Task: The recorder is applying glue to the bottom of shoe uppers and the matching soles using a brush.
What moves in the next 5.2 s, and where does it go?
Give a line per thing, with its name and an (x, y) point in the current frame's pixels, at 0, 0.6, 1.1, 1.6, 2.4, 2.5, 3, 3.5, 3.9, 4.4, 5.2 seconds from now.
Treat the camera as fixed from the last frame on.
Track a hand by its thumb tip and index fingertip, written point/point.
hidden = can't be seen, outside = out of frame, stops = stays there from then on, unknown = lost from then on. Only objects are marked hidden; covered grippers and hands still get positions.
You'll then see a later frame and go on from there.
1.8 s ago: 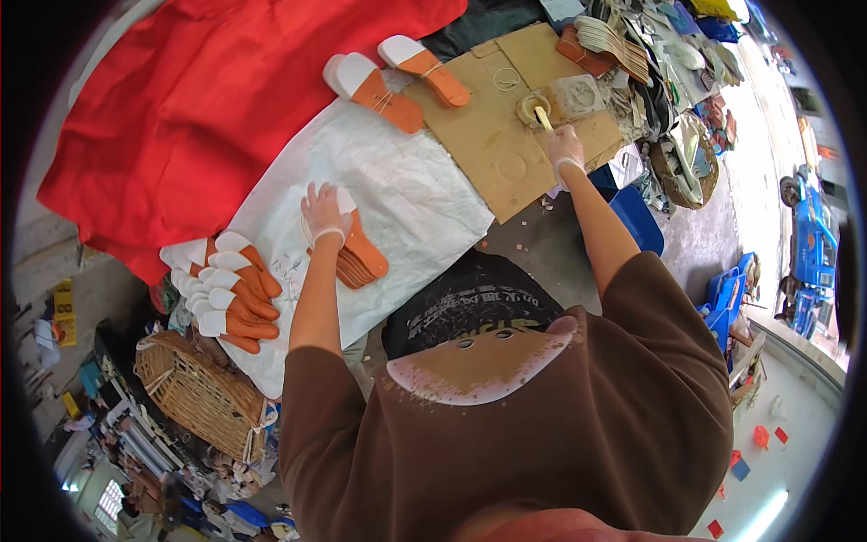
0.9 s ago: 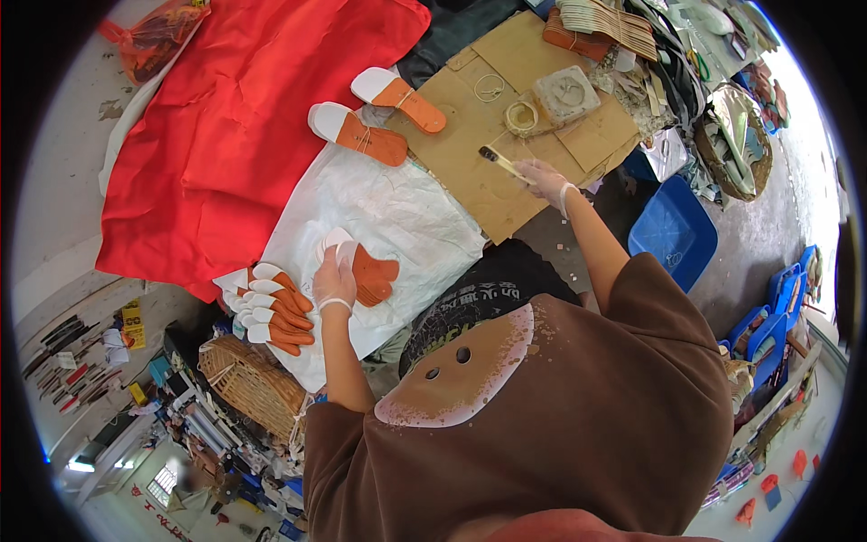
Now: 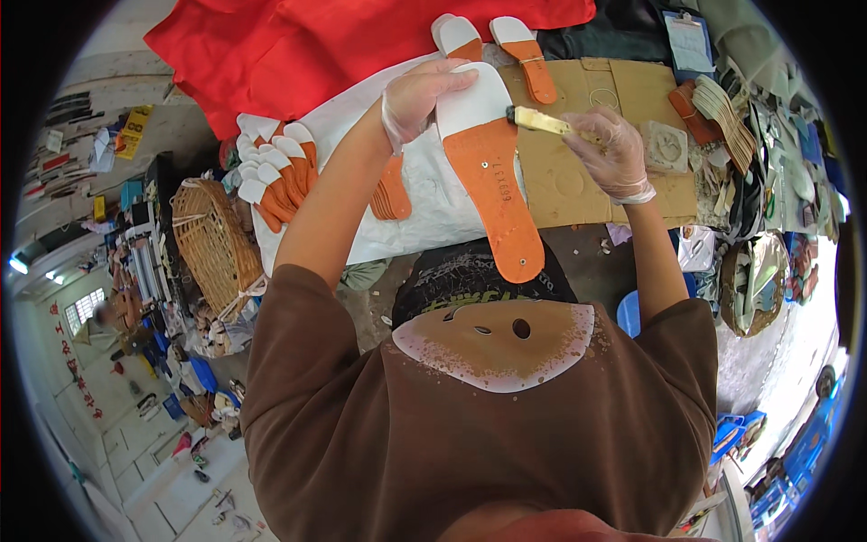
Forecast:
glue brush: (542, 122) (602, 138) (528, 163) (566, 126) (534, 122) (522, 147) (564, 130) (498, 178) (522, 110) (523, 69) (523, 89)
orange and white insole: (488, 169) (469, 91) (499, 85) (483, 101) (480, 157) (472, 154) (458, 114) (462, 115) (468, 134) (491, 128) (474, 170)
left hand: (470, 72)/(485, 74) (390, 72)/(403, 52) (489, 141)/(472, 132) (475, 89)/(478, 74) (458, 74)/(474, 70) (443, 71)/(460, 68) (403, 112)/(406, 89) (441, 139)/(429, 132) (437, 125)/(458, 122) (467, 143)/(440, 119) (464, 173)/(467, 170)
right hand: (570, 135)/(576, 124) (613, 157)/(615, 149) (551, 180)/(555, 174) (584, 149)/(577, 155) (557, 138)/(560, 132) (552, 156)/(555, 150) (575, 151)/(578, 149) (518, 189)/(523, 182) (511, 154)/(530, 133) (507, 101)/(521, 88) (531, 117)/(547, 112)

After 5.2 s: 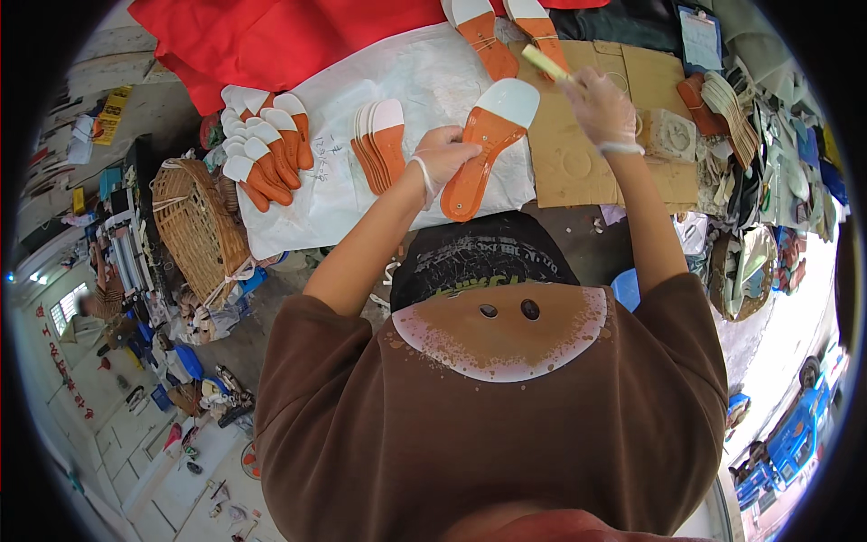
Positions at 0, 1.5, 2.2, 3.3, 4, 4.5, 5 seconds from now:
glue brush: (549, 66) (490, 117) (507, 155) (434, 85) (538, 144) (540, 161) (620, 133)
orange and white insole: (486, 145) (431, 121) (451, 184) (261, 210) (257, 192) stops
left hand: (481, 148)/(483, 145) (408, 137)/(408, 133) (394, 169)/(401, 160) (262, 212)/(264, 212) (257, 194)/(251, 204) (298, 181)/(280, 174) (389, 127)/(383, 101)
right hand: (555, 95)/(571, 92) (515, 132)/(524, 142) (534, 165)/(544, 173) (451, 99)/(460, 109) (538, 156)/(553, 163) (544, 169)/(557, 175) (622, 144)/(628, 152)

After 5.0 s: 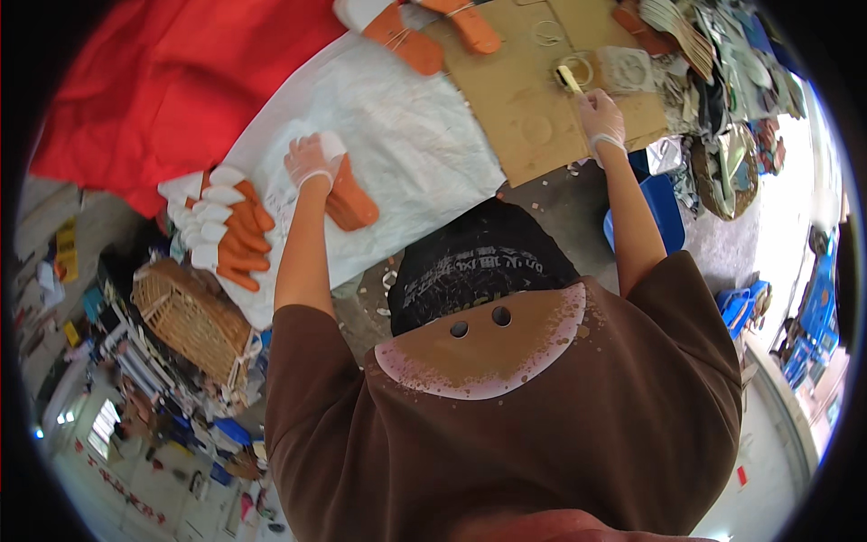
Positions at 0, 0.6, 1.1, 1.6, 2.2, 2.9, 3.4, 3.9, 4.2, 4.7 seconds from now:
glue brush: (572, 83) (583, 81) (564, 107) (502, 99) (536, 165) (487, 153) (523, 94) (473, 81) (478, 110) (515, 188)
orange and white insole: (348, 186) (348, 186) (362, 182) (431, 156) (398, 150) (432, 87) (403, 86) (445, 172) (434, 188) (404, 162)
left hand: (334, 158)/(318, 135) (328, 177)/(315, 154) (350, 182)/(329, 155) (381, 93)/(384, 65) (305, 110)/(314, 78) (440, 164)/(382, 145) (405, 100)/(392, 90) (389, 93)/(408, 82) (364, 103)/(383, 92) (307, 112)/(327, 94)
right hand: (578, 94)/(586, 100) (586, 94)/(587, 102) (576, 107)/(559, 117) (535, 105)/(537, 101) (562, 157)/(566, 151) (518, 159)/(518, 154) (552, 99)/(538, 107) (501, 101)/(502, 98) (508, 120)/(510, 113) (542, 180)/(547, 174)

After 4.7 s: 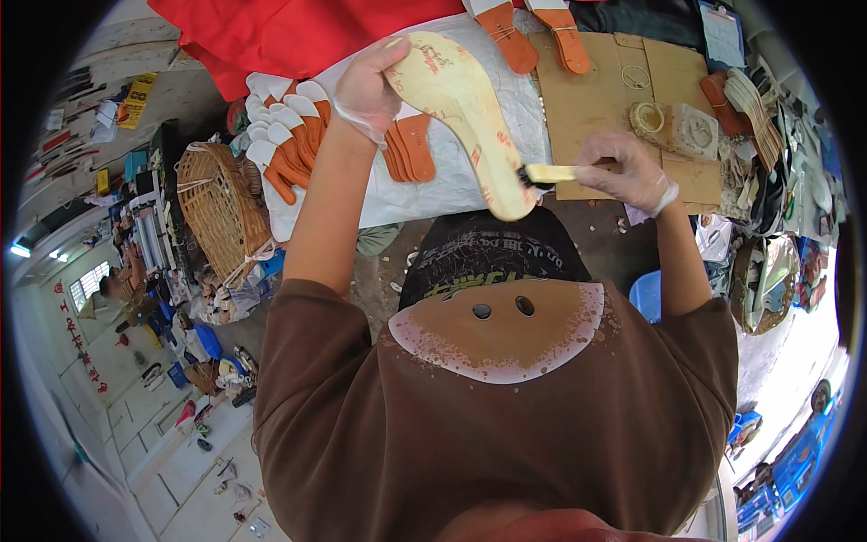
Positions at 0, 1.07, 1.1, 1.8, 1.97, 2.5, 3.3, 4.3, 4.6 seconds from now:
glue brush: (554, 173) (603, 86) (586, 80) (513, 13) (482, 21) (438, 80) (415, 132) (384, 175) (369, 216)
orange and white insole: (467, 119) (487, 89) (489, 94) (460, 116) (443, 136) (384, 161) (354, 178) (298, 180) (275, 219)
left hand: (406, 45)/(427, 39) (479, 101)/(462, 94) (481, 102)/(464, 95) (466, 131)/(471, 116) (444, 137)/(451, 125) (383, 155)/(397, 146) (354, 170)/(371, 161) (295, 180)/(292, 172) (274, 206)/(268, 203)
right hand: (580, 174)/(586, 172) (568, 133)/(578, 119) (557, 133)/(570, 116) (478, 64)/(499, 56) (476, 54)/(497, 52) (456, 99)/(479, 95) (437, 145)/(460, 136) (403, 189)/(425, 188) (388, 219)/(407, 219)

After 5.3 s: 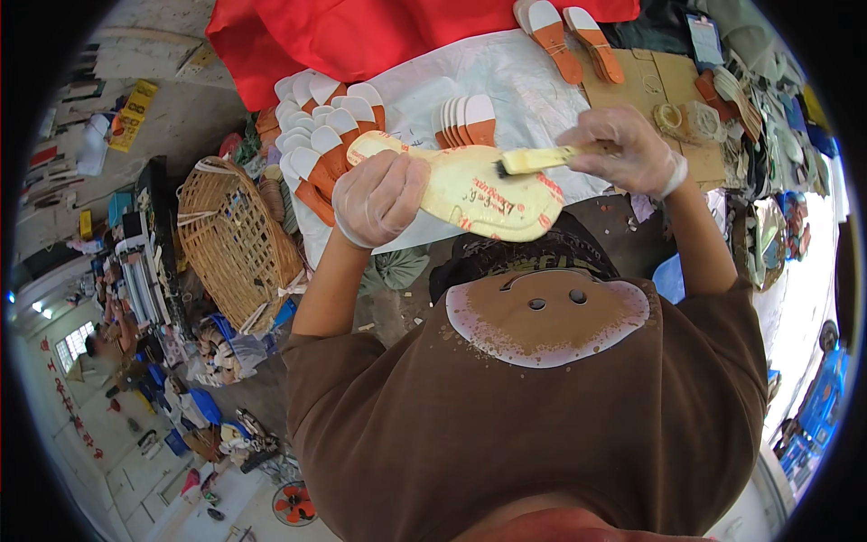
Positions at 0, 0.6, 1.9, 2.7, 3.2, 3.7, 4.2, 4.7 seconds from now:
glue brush: (538, 160) (575, 87) (645, 145) (678, 153) (659, 124) (654, 137) (663, 89) (657, 136)
orange and white insole: (461, 186) (332, 212) (312, 203) stops
orange and white insole: (480, 122) (480, 122) (480, 122) (480, 122) (496, 144) (560, 110) (624, 108) (610, 101)
left hand: (414, 174)/(423, 164) (342, 215)/(335, 218) (374, 167)/(338, 157) (469, 117)/(471, 95) (480, 125)/(475, 104) (541, 87)/(536, 76) (609, 34)/(608, 39) (583, 23)/(589, 30)
right hand: (571, 167)/(567, 150) (594, 109)/(587, 117) (651, 157)/(649, 170) (679, 163)/(680, 171) (660, 133)/(662, 141) (667, 142)/(655, 149) (678, 102)/(675, 96) (676, 137)/(674, 130)

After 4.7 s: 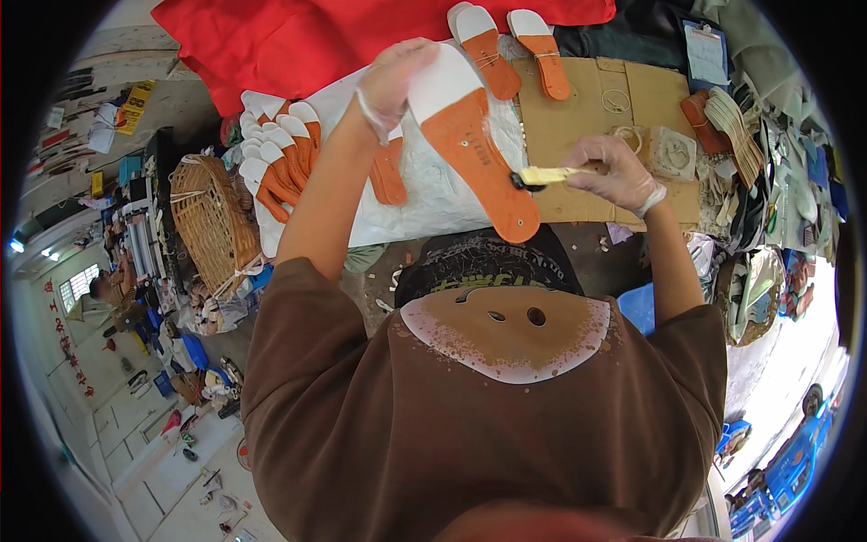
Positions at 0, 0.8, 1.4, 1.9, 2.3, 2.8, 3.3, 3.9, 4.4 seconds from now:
glue brush: (546, 176) (533, 153) (562, 107) (537, 98) (543, 186) (585, 111) (539, 116) (450, 74) (392, 89)
orange and white insole: (469, 140) (499, 92) (483, 102) (492, 158) (471, 141) (506, 112) (456, 116) (449, 136) (392, 171)
left hand: (434, 51)/(449, 56) (479, 156)/(471, 158) (468, 75)/(473, 67) (465, 75)/(479, 76) (412, 73)/(429, 69) (471, 141)/(462, 127) (454, 139)/(446, 130) (422, 151)/(390, 123) (372, 182)/(383, 176)
right hand: (574, 180)/(576, 170) (552, 172)/(558, 166) (579, 127)/(570, 137) (555, 116)/(558, 110) (563, 189)/(565, 183) (585, 138)/(592, 141) (539, 156)/(547, 145) (447, 116)/(458, 99) (402, 118)/(421, 109)

